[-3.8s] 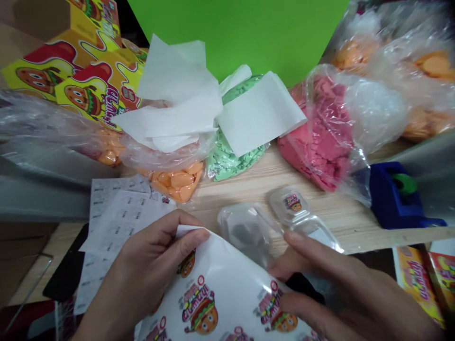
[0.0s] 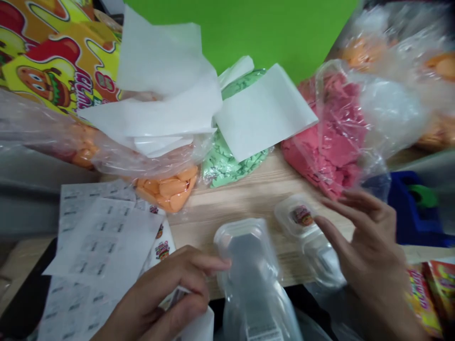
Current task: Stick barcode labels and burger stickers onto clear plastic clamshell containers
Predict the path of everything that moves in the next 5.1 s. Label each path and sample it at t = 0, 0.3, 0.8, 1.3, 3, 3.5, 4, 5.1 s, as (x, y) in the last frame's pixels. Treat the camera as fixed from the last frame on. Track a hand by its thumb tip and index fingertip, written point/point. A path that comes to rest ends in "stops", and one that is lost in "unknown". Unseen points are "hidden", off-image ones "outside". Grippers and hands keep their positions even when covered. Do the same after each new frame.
burger sticker sheet: (191, 320) (190, 334) (214, 326) (214, 317) outside (167, 329) (192, 311) (198, 324)
clear plastic clamshell container: hidden hidden hidden hidden (250, 286) (250, 286) (248, 286) (253, 295)
burger sticker: hidden (244, 268) (241, 253) (246, 276) hidden hidden hidden hidden
burger sticker: hidden hidden hidden hidden hidden (249, 262) (244, 248) (250, 298)
left hand: (198, 299)/(205, 307) (196, 313)/(202, 325) (219, 301)/(224, 309) (212, 284)/(217, 297) (97, 256)/(88, 259) (181, 281)/(194, 296) (212, 260)/(219, 269) (199, 271)/(204, 280)
right hand: (311, 218)/(315, 202) (262, 255)/(266, 214) (259, 244)/(269, 206) (256, 275)/(271, 230) unknown

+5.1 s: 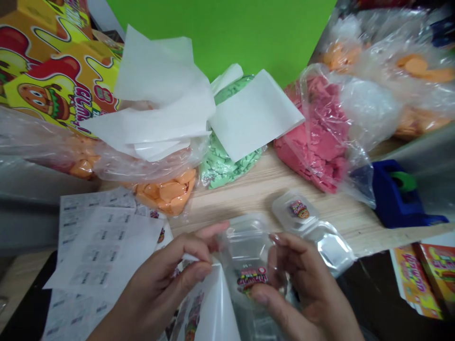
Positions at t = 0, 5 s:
burger sticker sheet: (206, 308) outside
left hand: (204, 262)/(210, 268) (141, 297)/(147, 308)
right hand: (263, 281)/(274, 243) (283, 234)/(299, 180)

